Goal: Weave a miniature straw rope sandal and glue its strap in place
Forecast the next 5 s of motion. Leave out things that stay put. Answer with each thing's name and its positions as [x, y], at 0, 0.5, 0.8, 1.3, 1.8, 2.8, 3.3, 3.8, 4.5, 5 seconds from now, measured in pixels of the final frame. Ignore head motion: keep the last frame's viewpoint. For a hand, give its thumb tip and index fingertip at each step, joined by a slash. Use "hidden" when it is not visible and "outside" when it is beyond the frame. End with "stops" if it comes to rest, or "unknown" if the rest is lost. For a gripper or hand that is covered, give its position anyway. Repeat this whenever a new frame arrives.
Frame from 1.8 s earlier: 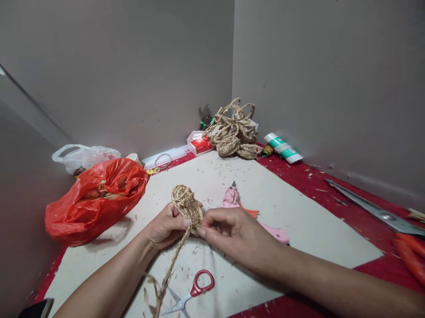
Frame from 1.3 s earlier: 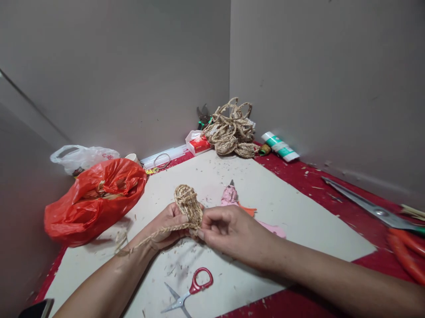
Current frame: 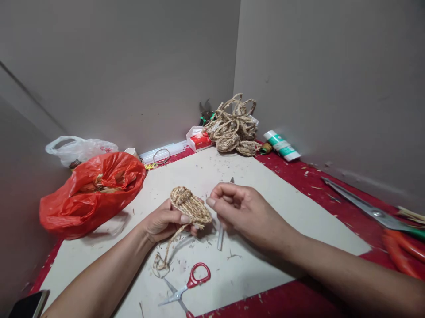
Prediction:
miniature straw rope sandal: [190, 207] [184, 200] [185, 202] [187, 206] [186, 203] [183, 202] [184, 201] [181, 206] stops
large shears with orange and green handles: [386, 221] [386, 221] [386, 221] [386, 221] [386, 221] [386, 221] [386, 221] [386, 221] [398, 227] [349, 253]
left hand: [192, 222]/[203, 206] [183, 212]/[191, 203] [184, 215]/[193, 205] [186, 220]/[195, 210] [187, 216]/[196, 203] [188, 213]/[189, 213] [191, 214]/[192, 212] [190, 216]/[190, 212] [192, 214]/[191, 212] [189, 215]/[187, 211]
right hand: [205, 204]/[215, 211] [206, 211]/[195, 202] [207, 215]/[192, 211] [209, 213]/[198, 210] [211, 197]/[213, 205] [244, 215]/[248, 204] outside [277, 294]/[267, 281] [424, 272]/[409, 247] unknown

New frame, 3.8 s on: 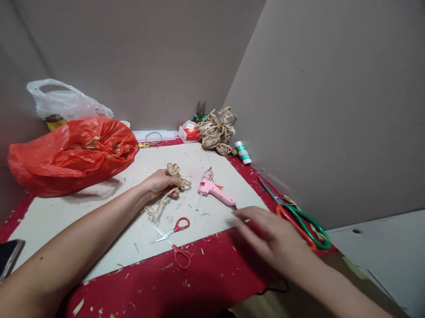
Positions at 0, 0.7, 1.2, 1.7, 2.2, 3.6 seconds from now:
large shears with orange and green handles: [280, 203] [284, 204] [264, 214] [238, 227] [216, 224] [211, 214]
right hand: [236, 224]/[230, 220] [291, 215]/[288, 207] unknown

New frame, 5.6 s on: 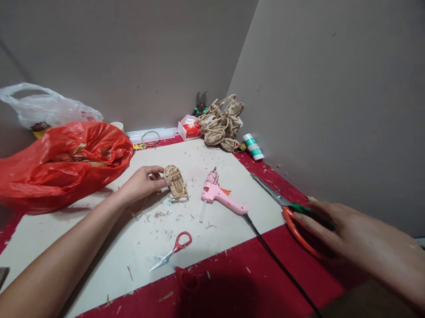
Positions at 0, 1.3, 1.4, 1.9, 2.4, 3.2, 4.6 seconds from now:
miniature straw rope sandal: [175, 182] [184, 173] [188, 177] [195, 187] [194, 186] [189, 190] [203, 185]
left hand: [173, 184]/[170, 179] [191, 180]/[191, 175] [195, 182]/[195, 177] [204, 192]/[205, 185] [203, 188]/[202, 185] [201, 190]/[197, 191] [210, 198]/[208, 179]
right hand: [290, 214]/[300, 213] [201, 183]/[200, 176] [204, 187]/[203, 184] [203, 193]/[205, 196] [205, 195]/[201, 192] [206, 195]/[200, 198] [209, 206]/[213, 189]

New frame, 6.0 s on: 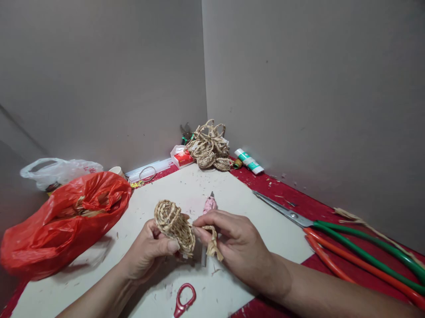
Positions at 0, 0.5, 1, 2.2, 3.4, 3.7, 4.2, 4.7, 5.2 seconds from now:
miniature straw rope sandal: [175, 227] [182, 229] [176, 227] [184, 232] [188, 228] [187, 225] [188, 223] [190, 226] [187, 223]
left hand: [180, 245]/[188, 222] [192, 251]/[194, 232] [174, 231]/[189, 227] [183, 221]/[187, 249] [186, 233]/[183, 234] [185, 232]/[181, 236] [185, 232]/[182, 237] [184, 231]/[185, 238] [178, 227]/[182, 230]
right hand: [198, 228]/[193, 234] [202, 229]/[195, 231] [197, 248]/[184, 240] [190, 244]/[189, 251] [193, 232]/[190, 237] [191, 232]/[189, 237] [192, 239]/[187, 241] [194, 237]/[193, 241] [197, 221]/[187, 220]

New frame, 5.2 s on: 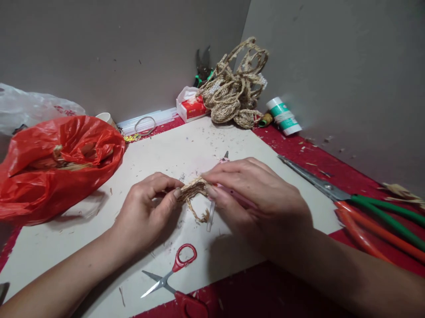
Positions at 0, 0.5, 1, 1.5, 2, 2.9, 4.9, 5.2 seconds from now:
miniature straw rope sandal: [194, 188] [193, 195] [197, 212] [195, 223] [196, 230] [195, 239] [203, 209] [203, 208]
left hand: [180, 191]/[185, 194] [183, 198]/[184, 183] [190, 197]/[187, 197] [194, 209]/[192, 209] [201, 210]/[193, 208] [203, 225]/[198, 217] unknown
right hand: [211, 188]/[196, 185] [204, 189]/[195, 192] [201, 193]/[196, 198] [204, 206]/[202, 213] [200, 215]/[202, 211] [207, 234]/[206, 222] [220, 195]/[219, 194] [218, 195]/[218, 194]

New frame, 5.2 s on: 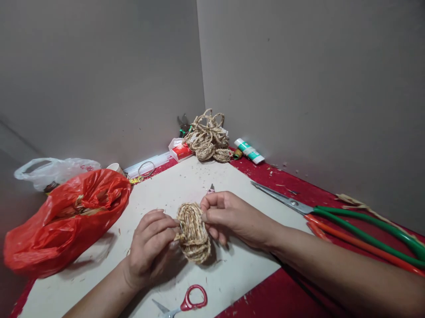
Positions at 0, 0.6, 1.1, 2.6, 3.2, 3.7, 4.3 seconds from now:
miniature straw rope sandal: [193, 232] [188, 244] [189, 248] [189, 261] [190, 261] [190, 256] [193, 262]
small red-handled scissors: [175, 312] [172, 312] [170, 309] [169, 305] [174, 308] [182, 306] [182, 301]
left hand: [172, 242]/[183, 235] [190, 235]/[190, 241] [184, 230]/[186, 233] [191, 248]/[190, 230] [189, 245]/[192, 235] [186, 238]/[186, 239] [191, 245]/[191, 249]
right hand: [203, 221]/[204, 220] [200, 242]/[199, 237] [194, 240]/[197, 237] [200, 255]/[198, 247] [200, 252]/[201, 252] [192, 243]/[195, 243] [191, 240]/[196, 243]

